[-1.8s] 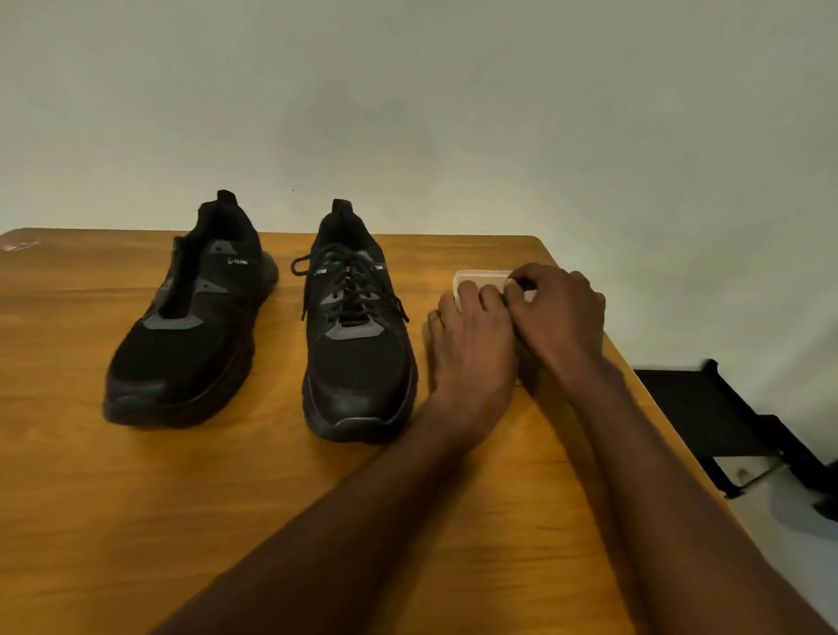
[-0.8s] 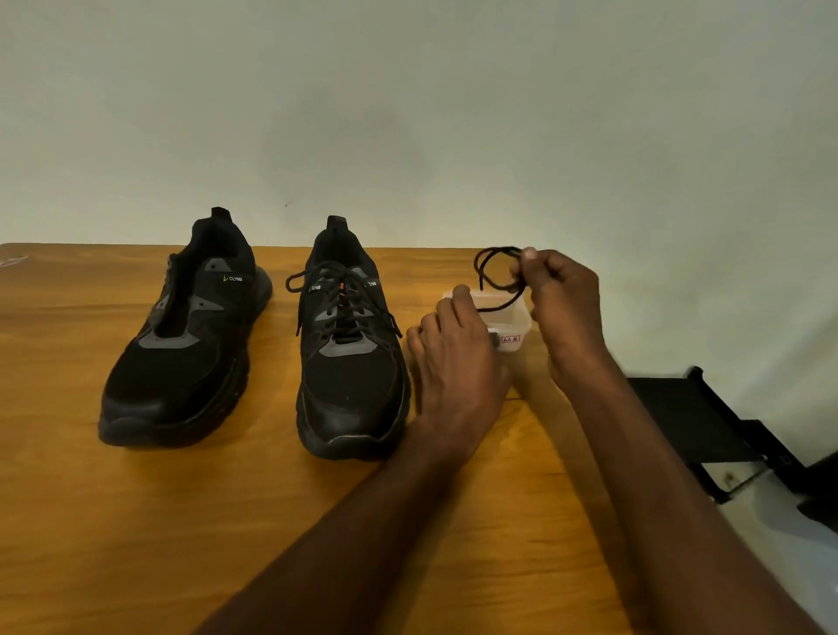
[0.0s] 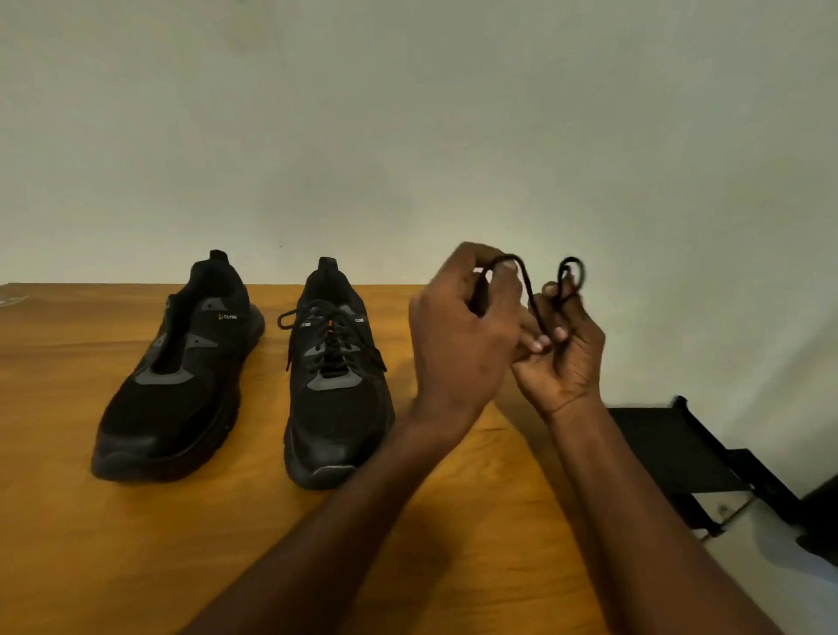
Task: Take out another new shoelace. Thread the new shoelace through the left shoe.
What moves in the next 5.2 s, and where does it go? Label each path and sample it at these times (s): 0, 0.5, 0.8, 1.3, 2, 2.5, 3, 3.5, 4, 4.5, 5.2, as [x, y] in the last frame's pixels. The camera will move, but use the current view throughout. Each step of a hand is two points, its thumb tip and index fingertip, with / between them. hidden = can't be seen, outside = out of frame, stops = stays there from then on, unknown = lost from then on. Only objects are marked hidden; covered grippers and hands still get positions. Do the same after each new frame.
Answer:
black shoelace: [534, 299] [341, 272] [274, 263] [235, 381] [220, 353] [216, 303] [242, 310] [288, 305] [360, 376] [263, 324] [258, 363]
black sneaker with orange tongue tag: [177, 380] [177, 380] [177, 380] [177, 380] [177, 380] [177, 380] [175, 379] [225, 393] [226, 411] [216, 409] [226, 410]
left hand: [500, 270]/[511, 276] [298, 207]/[312, 234] [236, 230]/[231, 240] [204, 296]/[198, 297] [170, 291]/[164, 299] [173, 285]/[164, 292] [191, 290]/[189, 281] [260, 303]/[260, 302] [260, 342]/[265, 345] [211, 316]/[214, 333] [239, 388]/[233, 387]
right hand: [557, 282]/[542, 291] [401, 303]/[404, 259] [263, 239]/[222, 266] [190, 313]/[192, 276] [236, 304]/[238, 231] [338, 293]/[342, 220] [265, 331]/[261, 321] [301, 296]/[285, 272] [255, 360]/[228, 310] [287, 321]/[284, 294] [271, 363]/[249, 343]

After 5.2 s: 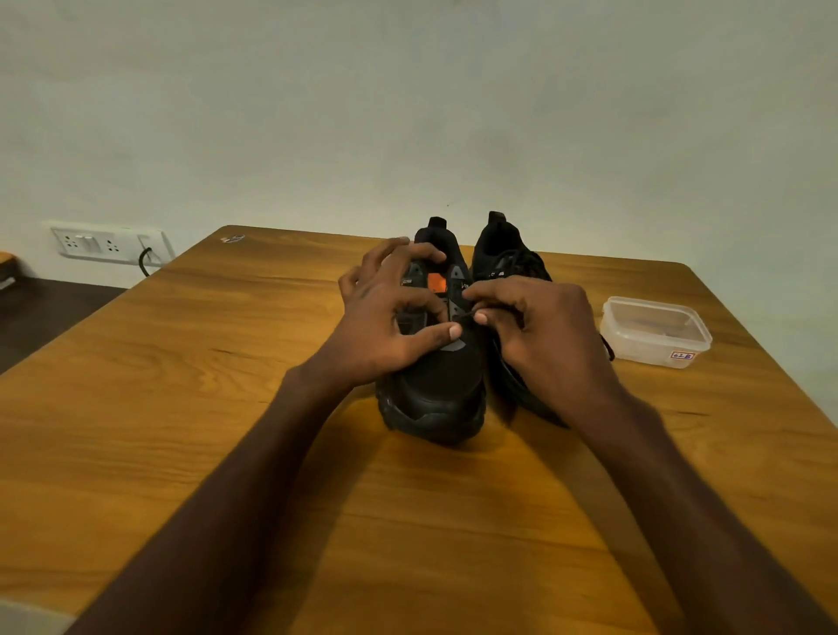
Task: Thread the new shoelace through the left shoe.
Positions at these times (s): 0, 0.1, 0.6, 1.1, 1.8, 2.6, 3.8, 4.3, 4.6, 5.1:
black shoelace: [474, 308] [472, 322] [471, 334] [464, 330] [459, 325] [453, 281] [433, 320] [433, 328] stops
left hand: [458, 328]/[445, 327] [459, 334]/[447, 328] [457, 332]/[451, 330] [456, 332]/[454, 327] [454, 336]/[449, 335] [411, 309]/[435, 295] [417, 327]/[429, 303] [416, 327]/[432, 304] [415, 328]/[432, 305] [417, 334]/[437, 311]
right hand: [486, 309]/[468, 288] [482, 315]/[468, 299] [476, 337]/[473, 333] [467, 330]/[461, 324] [458, 330]/[443, 292] [466, 289]/[455, 276] [434, 323]/[425, 316] [436, 322]/[437, 313] [437, 330]/[429, 336] [442, 334]/[429, 336]

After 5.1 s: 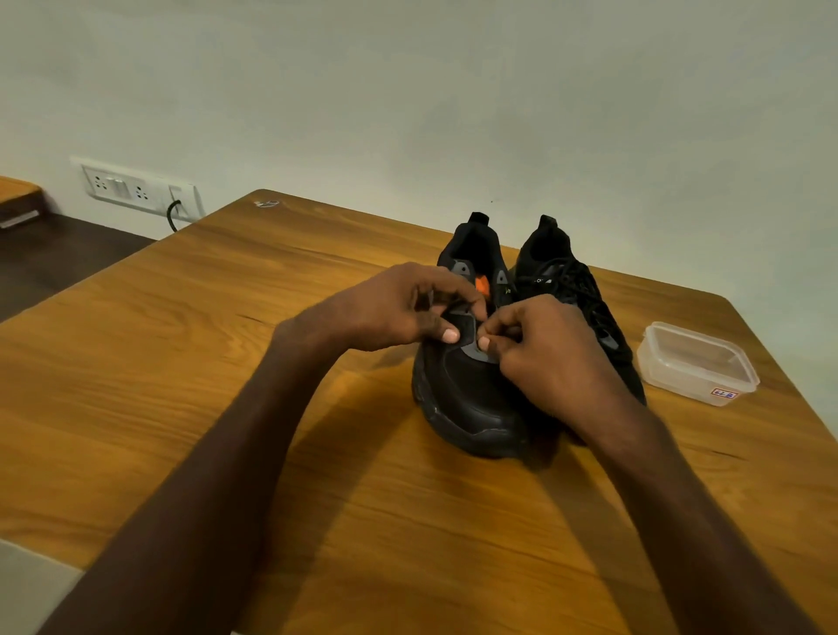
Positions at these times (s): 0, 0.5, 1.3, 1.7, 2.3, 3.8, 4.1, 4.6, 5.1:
black shoelace: [481, 333] [475, 321] [478, 326] [481, 332] [474, 324] [462, 296] [463, 324] [429, 295] [416, 314]
black sneaker with orange tongue tag: [467, 351] [466, 348] [468, 348] [468, 349] [469, 347] [476, 330] [477, 332] [472, 331] [469, 330]
left hand: [459, 333]/[483, 312] [450, 323]/[461, 309] [456, 327]/[471, 309] [461, 329]/[476, 313] [464, 336]/[462, 324] [437, 219]/[440, 237] [458, 329]/[454, 316] [454, 254]/[444, 258] [453, 223]/[458, 244]
right hand: [485, 338]/[471, 337] [483, 321]/[471, 323] [482, 329]/[468, 342] [482, 342]/[478, 334] [485, 323]/[477, 311] [472, 327]/[512, 298] [471, 324]/[513, 302] [459, 325]/[518, 312] [470, 327]/[524, 329]

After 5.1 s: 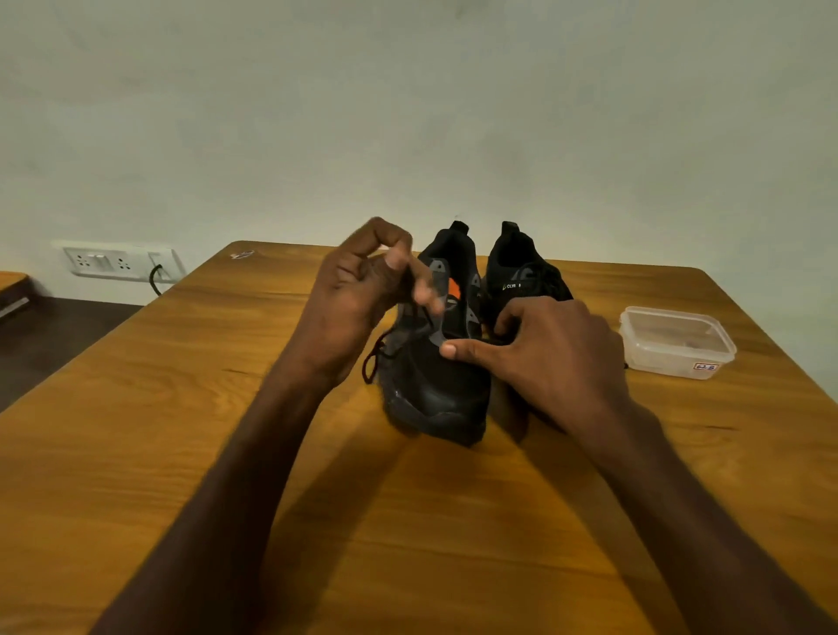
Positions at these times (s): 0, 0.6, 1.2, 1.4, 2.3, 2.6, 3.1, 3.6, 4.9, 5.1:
black shoelace: [382, 343] [366, 388] [464, 341] [365, 394] [457, 348] [442, 345] [444, 160] [355, 362] [364, 368] [468, 322]
left hand: [402, 251]/[410, 270] [431, 346]/[418, 325] [432, 348]/[415, 331] [435, 346]/[414, 339] [419, 325]/[408, 342] [396, 307]/[394, 315] [427, 2]/outside [383, 231]/[368, 225] [367, 272]/[373, 257] [466, 306]/[456, 292]
right hand: [438, 346]/[496, 337] [437, 353]/[488, 342] [592, 328]/[690, 358] [578, 384]/[634, 410] [469, 358]/[473, 336] [480, 343]/[473, 341] [506, 124]/[473, 103] [509, 238]/[480, 218] [644, 286]/[639, 281] [497, 299]/[489, 249]

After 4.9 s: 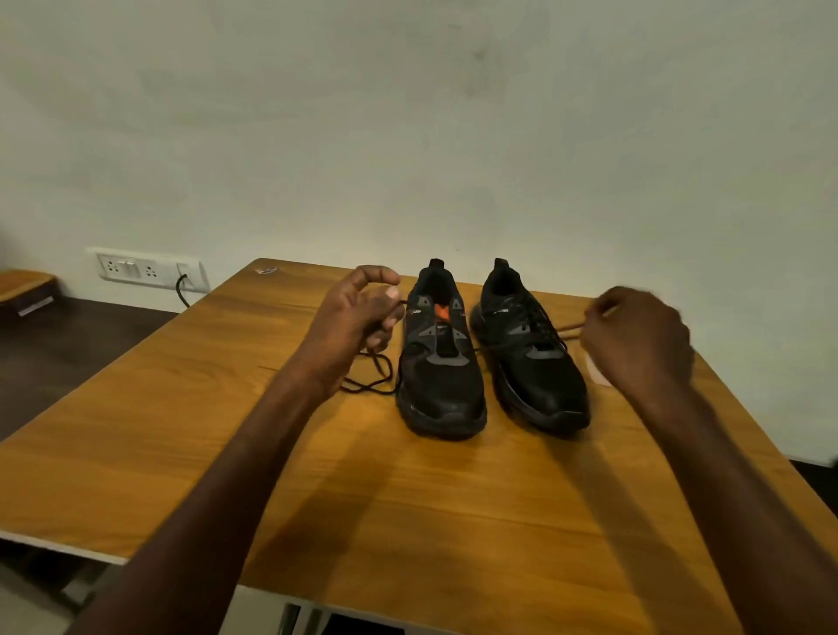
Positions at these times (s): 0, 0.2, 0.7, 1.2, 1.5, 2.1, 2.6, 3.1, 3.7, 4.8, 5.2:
black shoelace: [386, 367] [469, 334] [471, 315] [436, 322] [447, 324] [433, 333] [431, 337] [400, 313] [378, 332] [379, 363] [379, 354]
left hand: [395, 293]/[399, 282] [468, 323]/[460, 312] [469, 302]/[463, 294] [437, 311]/[433, 313] [421, 339]/[441, 317] [424, 341]/[429, 319] [420, 343]/[422, 333] [371, 248]/[371, 249] [388, 274]/[384, 281] [407, 300]/[406, 307] [406, 304]/[405, 311]
right hand: [598, 315]/[596, 312] [491, 319]/[486, 282] [482, 316]/[477, 311] [443, 318]/[437, 307] [454, 317]/[449, 317] [449, 339]/[438, 343] [438, 337]/[426, 340] [422, 359]/[437, 314] [417, 359]/[437, 314] [417, 362]/[436, 320] [420, 353]/[410, 310]

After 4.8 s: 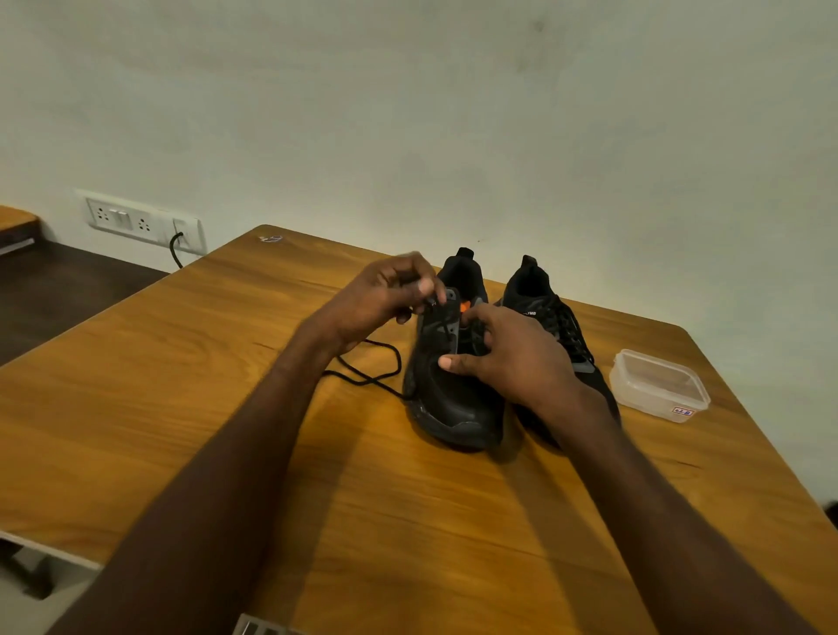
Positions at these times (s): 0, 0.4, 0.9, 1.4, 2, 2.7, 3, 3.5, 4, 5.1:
black shoelace: [393, 356] [391, 345] [414, 340] [466, 333] [481, 301] [482, 319] [449, 332] [476, 329] [474, 326] [482, 341]
left hand: [433, 289]/[430, 297] [428, 294]/[426, 301] [442, 260]/[454, 270] [432, 327]/[417, 336] [453, 306]/[448, 317] [487, 315]/[484, 314] [455, 314]/[448, 327] [481, 312]/[478, 320] [471, 316]/[467, 323] [480, 341]/[478, 340]
right hand: [435, 360]/[458, 315] [442, 351]/[435, 301] [486, 310]/[483, 296] [595, 306]/[596, 289] [524, 301]/[520, 289] [496, 297]/[496, 294] [500, 303]/[499, 293] [496, 317]/[484, 302] [498, 321]/[494, 301] [497, 334]/[485, 319]

